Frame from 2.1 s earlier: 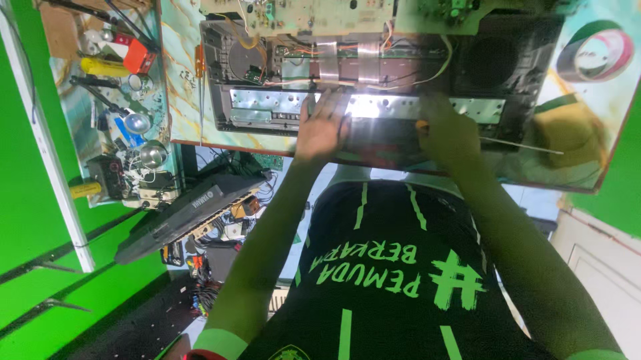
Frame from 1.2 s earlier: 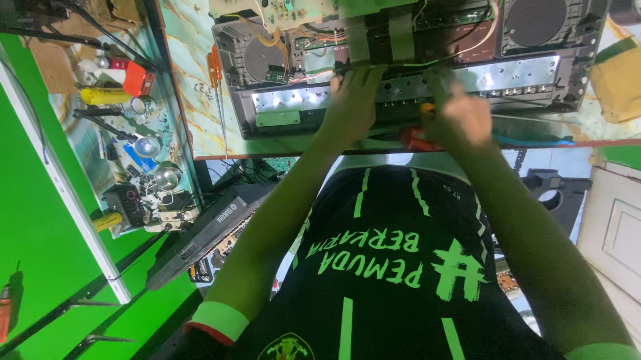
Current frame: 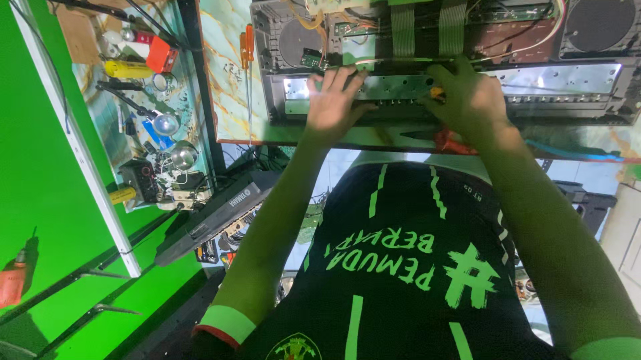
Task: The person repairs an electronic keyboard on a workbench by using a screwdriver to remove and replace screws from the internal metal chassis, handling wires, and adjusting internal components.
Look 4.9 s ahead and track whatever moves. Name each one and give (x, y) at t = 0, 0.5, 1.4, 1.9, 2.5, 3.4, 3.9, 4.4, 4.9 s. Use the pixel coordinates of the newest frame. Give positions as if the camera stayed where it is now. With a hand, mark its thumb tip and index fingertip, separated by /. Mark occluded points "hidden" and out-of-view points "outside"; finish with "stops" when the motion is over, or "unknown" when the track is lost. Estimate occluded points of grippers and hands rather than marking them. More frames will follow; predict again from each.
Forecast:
long screwdriver with orange and black handle: (471, 105) (472, 113) (443, 147) (412, 154) (414, 149) (418, 152) (432, 150) (441, 137) (460, 139)
left hand: (373, 109)/(365, 73) (368, 104)/(365, 74) (311, 146)/(296, 134) (317, 135)/(312, 132) (343, 141)/(337, 137) (344, 117)/(339, 115) (349, 111)/(344, 104) stops
right hand: (423, 102)/(434, 72) (426, 104)/(433, 74) (405, 138)/(414, 121) (374, 144)/(383, 128) (390, 132)/(402, 138) (392, 134)/(410, 125) (413, 133)/(418, 121) (420, 116)/(434, 95) (439, 122)/(453, 97)

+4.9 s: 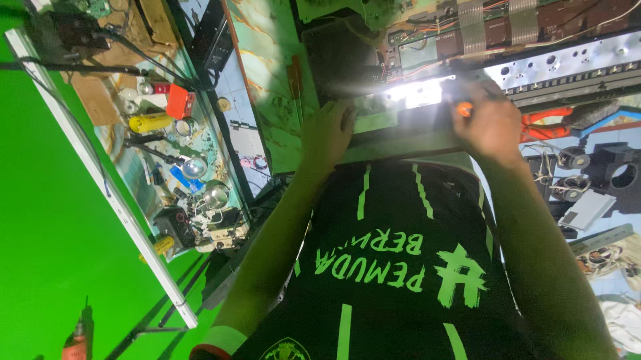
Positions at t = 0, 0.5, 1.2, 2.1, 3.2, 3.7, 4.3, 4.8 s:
long screwdriver with orange and black handle: (476, 118) (524, 163) (515, 113) (462, 126) (443, 123) (369, 76) (350, 109) (338, 111)
left hand: (353, 112)/(350, 107) (323, 156)/(328, 144) (339, 178)/(339, 173) (364, 160)/(364, 163) (362, 159)/(368, 159) (350, 158)/(353, 159) (339, 175)/(342, 180) (331, 174)/(337, 179)
right hand: (450, 105)/(459, 78) (514, 148)/(517, 124) (523, 91)/(521, 110) (489, 102)/(488, 101) (483, 100)/(480, 97) (459, 125)/(461, 111) (469, 149)/(471, 131) (468, 146)/(470, 128)

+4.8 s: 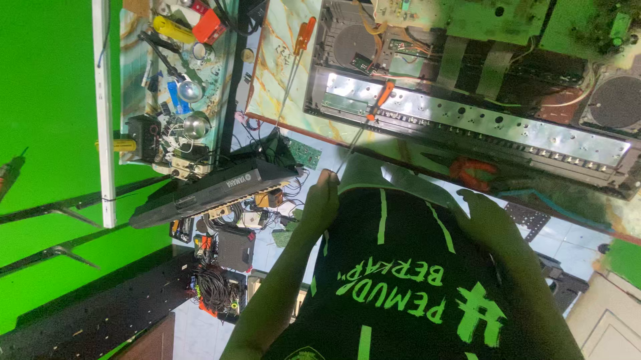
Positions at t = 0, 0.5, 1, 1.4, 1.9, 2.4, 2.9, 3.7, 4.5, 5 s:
long screwdriver with orange and black handle: (368, 122) (398, 125) (375, 104) (400, 113) (460, 146) (582, 307) (530, 325) (512, 295) (402, 227) (311, 183)
left hand: (334, 175)/(336, 181) (344, 177)/(350, 182) (387, 175)/(390, 159) (399, 122)/(409, 126) (468, 138)/(479, 136) (546, 306)/(578, 260) (518, 321)/(525, 308) (486, 288)/(497, 274) (361, 223)/(358, 186) (267, 157)/(273, 165)
right hand: (454, 206)/(461, 192) (419, 194)/(417, 177) (426, 165)/(422, 151) (415, 175)/(418, 147) (492, 225)/(489, 216) outside/(599, 344) outside (580, 345)/(548, 341) (489, 268)/(474, 264) (405, 212)/(400, 207)

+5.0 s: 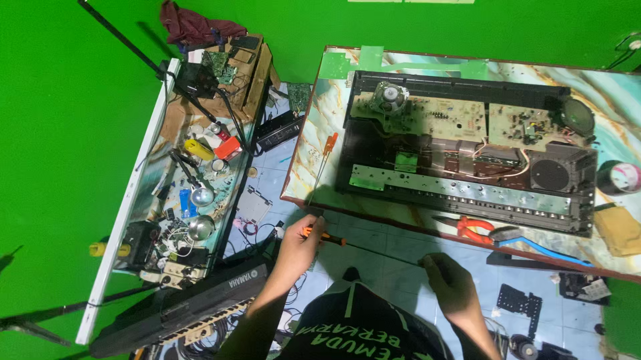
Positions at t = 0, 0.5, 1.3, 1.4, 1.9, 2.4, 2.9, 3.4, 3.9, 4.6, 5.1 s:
long screwdriver with orange and black handle: (353, 245) (354, 214) (475, 208) (459, 198) (481, 181) (464, 163) (499, 172) (525, 149) (525, 146) (457, 150) (472, 159)
white and pink wire: (476, 175) (476, 175) (476, 175) (472, 169) (463, 148) (466, 148) (485, 166) (491, 155) (485, 156) (480, 167) (476, 177)
left hand: (322, 222)/(324, 231) (328, 203)/(331, 195) (377, 173)/(372, 153) (374, 176)/(370, 155) (375, 150)/(373, 160) (368, 154)/(368, 158) (408, 180)/(405, 175) (411, 168)/(412, 168) (412, 167)/(411, 168) (430, 164)/(427, 165) (430, 166)/(424, 167)
right hand: (428, 264)/(422, 265) (421, 248)/(417, 238) (446, 195)/(437, 187) (450, 192)/(444, 185) (452, 175)/(443, 175) (451, 174)/(439, 169) (497, 189)/(509, 190) (503, 166)/(502, 174) (503, 166)/(504, 175) (444, 170)/(443, 172) (463, 178)/(468, 185)

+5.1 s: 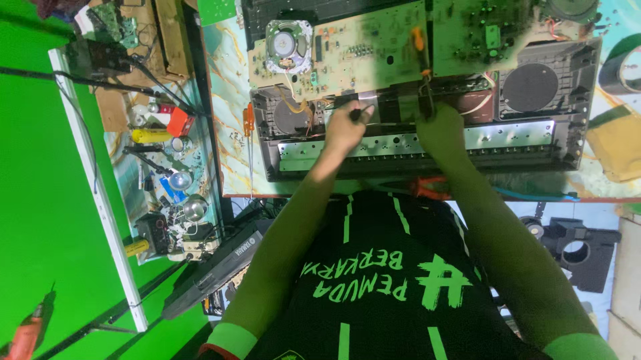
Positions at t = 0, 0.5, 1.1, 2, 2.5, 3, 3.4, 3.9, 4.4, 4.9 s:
long screwdriver with orange and black handle: (427, 76) (429, 75) (376, 107) (377, 97) (359, 140) (363, 121) (368, 115) (368, 113) (369, 113) (420, 108)
white and pink wire: (426, 120) (425, 117) (419, 124) (419, 123) (417, 131) stops
left hand: (371, 108)/(366, 107) (364, 104)/(361, 101) (365, 136)/(362, 128) (361, 137)/(359, 133) (365, 158)/(352, 146) (362, 153)/(357, 138) (365, 150)/(358, 137) (360, 149)/(360, 135) (366, 145)/(362, 132) (348, 165)/(349, 168)
right hand: (416, 110)/(426, 113) (416, 109)/(418, 109) (383, 136)/(383, 128) (380, 127)/(387, 124) (379, 157)/(382, 134) (376, 148)/(381, 134) (376, 145)/(378, 133) (378, 149)/(384, 137) (378, 147)/(380, 135) (409, 138)/(401, 145)

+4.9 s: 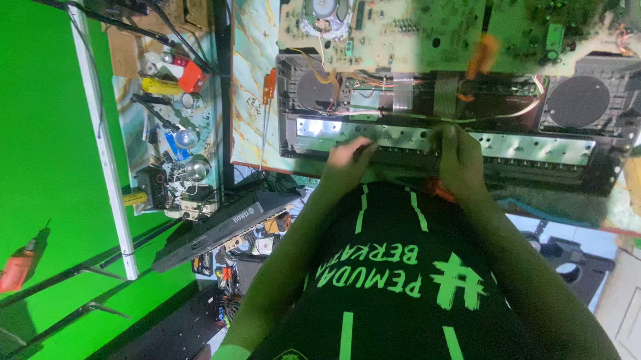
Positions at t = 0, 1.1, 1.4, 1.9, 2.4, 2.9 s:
long screwdriver with orange and black handle: (465, 99) (468, 156) (433, 169) (414, 175) (410, 183) (407, 186)
left hand: (374, 149)/(373, 151) (348, 148)/(349, 137) (351, 141)/(353, 134) (361, 146)/(357, 133) (367, 143)/(364, 125) (369, 143)/(362, 129)
right hand: (447, 130)/(435, 135) (419, 151)/(423, 146) (393, 150)/(397, 142) (384, 163)/(387, 149) stops

